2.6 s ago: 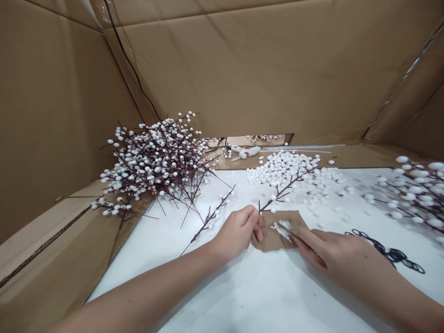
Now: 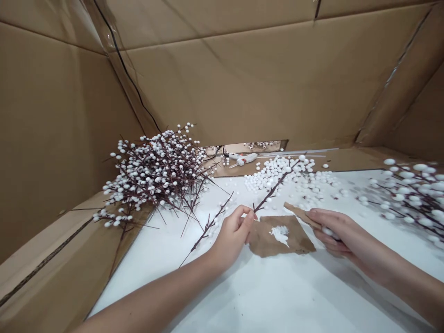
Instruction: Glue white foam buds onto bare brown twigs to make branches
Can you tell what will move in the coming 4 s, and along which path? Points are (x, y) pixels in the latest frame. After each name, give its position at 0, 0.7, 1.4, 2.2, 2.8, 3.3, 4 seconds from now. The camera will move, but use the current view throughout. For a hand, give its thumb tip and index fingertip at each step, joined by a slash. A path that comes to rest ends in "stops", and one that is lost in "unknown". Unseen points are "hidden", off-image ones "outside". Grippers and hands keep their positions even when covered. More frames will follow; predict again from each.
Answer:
brown twig with a few white buds: (270, 193) (279, 196) (283, 200) (274, 195) (280, 197) (288, 202) (287, 201)
narrow cardboard glue applicator: (302, 216) (301, 227) (297, 232) (306, 216) (315, 204) (317, 210) (316, 209)
handful of white foam buds: (328, 231) (330, 248) (326, 251) (331, 237) (338, 222) stops
left hand: (253, 212)/(255, 223) (264, 219)/(257, 224) (273, 225)/(263, 230) (265, 219)/(259, 227) (265, 219)/(263, 232) (271, 222)/(262, 236) (271, 222)/(263, 236)
right hand: (306, 209)/(321, 231) (302, 223)/(312, 241) (300, 226)/(311, 246) (307, 214)/(316, 231) (319, 201)/(325, 218) (317, 205)/(328, 223) (317, 204)/(328, 223)

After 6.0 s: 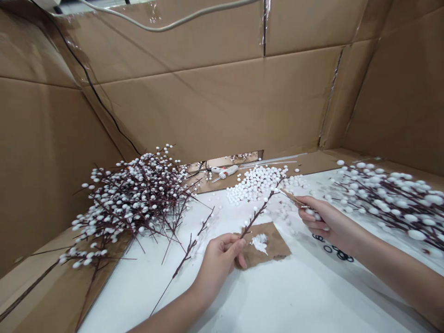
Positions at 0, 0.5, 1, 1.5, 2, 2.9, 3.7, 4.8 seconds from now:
brown twig with a few white buds: (257, 215) (254, 208) (262, 215) (267, 219) stops
narrow cardboard glue applicator: (293, 199) (294, 200) (306, 188) (308, 183) (306, 186) stops
handful of white foam buds: (312, 214) (312, 213) (321, 202) stops
left hand: (247, 239)/(245, 252) (241, 230)/(246, 243) (244, 233)/(249, 253) stops
right hand: (295, 197)/(301, 209) (295, 196)/(301, 208) (305, 185)/(311, 197) (308, 184)/(316, 196) (307, 185)/(316, 198) stops

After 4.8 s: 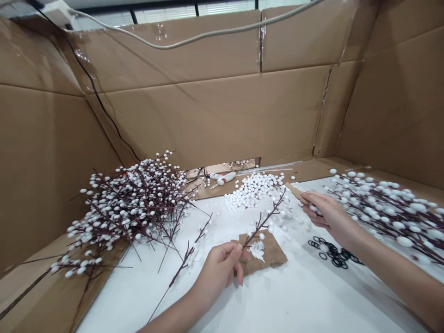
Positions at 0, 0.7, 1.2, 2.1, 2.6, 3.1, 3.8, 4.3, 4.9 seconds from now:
brown twig with a few white buds: (261, 226) (244, 211) (246, 213) (247, 213) (297, 237) (305, 249) (303, 249) (293, 237) (301, 247)
narrow cardboard glue applicator: (298, 194) (276, 224) (274, 251) (272, 258) hidden hidden hidden hidden hidden
handful of white foam buds: (315, 209) hidden hidden (292, 236) (273, 232) (266, 237) (254, 243) (253, 247) hidden
left hand: (243, 242)/(248, 260) (234, 232)/(235, 246) (234, 233)/(237, 246) (233, 236)/(236, 245) (249, 260)/(243, 302) (253, 267)/(246, 319) (253, 266)/(247, 317) (249, 259)/(243, 311) (250, 264)/(240, 313)
right hand: (299, 194)/(307, 206) (277, 220)/(290, 233) (271, 240)/(288, 256) (278, 217)/(286, 235) (272, 233)/(274, 239) unknown

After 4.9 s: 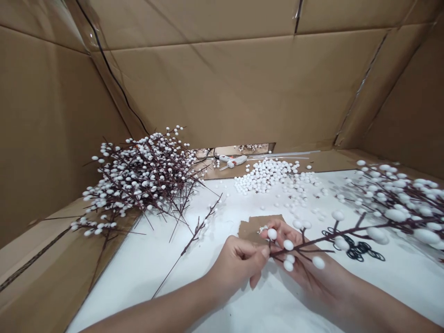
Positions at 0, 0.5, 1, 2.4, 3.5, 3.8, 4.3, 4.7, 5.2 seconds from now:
brown twig with a few white buds: (330, 237) (336, 245) (338, 249) (336, 261) (313, 238) (313, 226) (271, 205) (264, 207) (262, 218)
handful of white foam buds: hidden hidden hidden hidden hidden hidden (306, 252) (314, 224) (310, 219)
left hand: (269, 247)/(254, 289) (269, 250)/(258, 290) (274, 251)/(253, 284) (271, 255)/(251, 280) (281, 267)/(272, 238) (302, 250)/(313, 232) (273, 209)/(273, 202) (264, 210)/(266, 204) (271, 208)/(269, 219)
right hand: (275, 235)/(273, 231) (276, 237)/(270, 233) (283, 235)/(272, 238) (276, 242)/(268, 239) (287, 232)/(290, 238) (288, 237)/(286, 229) (290, 216)/(279, 228) (307, 214)/(308, 204) (301, 207)/(301, 201)

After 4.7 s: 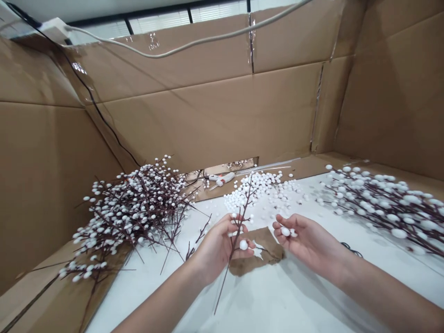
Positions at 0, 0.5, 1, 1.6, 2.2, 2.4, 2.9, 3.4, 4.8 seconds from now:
brown twig with a few white buds: (241, 224) (242, 234) (249, 236) (262, 246) (261, 245) (262, 245) (263, 243) (262, 245) (261, 262)
handful of white foam buds: (288, 232) (284, 228) (273, 221) (285, 236) (283, 238) (284, 237) (287, 243) (286, 245) (290, 240)
left hand: (240, 226)/(242, 221) (248, 224)/(249, 234) (251, 230)/(247, 238) (262, 245)/(262, 250) (262, 246)/(261, 251) (263, 246)/(264, 252) (262, 247)/(265, 256) (262, 245)/(264, 257) (259, 227)/(270, 245)
right hand: (281, 224)/(281, 214) (276, 218)/(275, 212) (273, 216)/(268, 210) (268, 231)/(262, 230) (267, 234)/(261, 229) (267, 234)/(262, 231) (266, 235)/(265, 238) (265, 237)/(265, 241) (280, 236)/(273, 234)

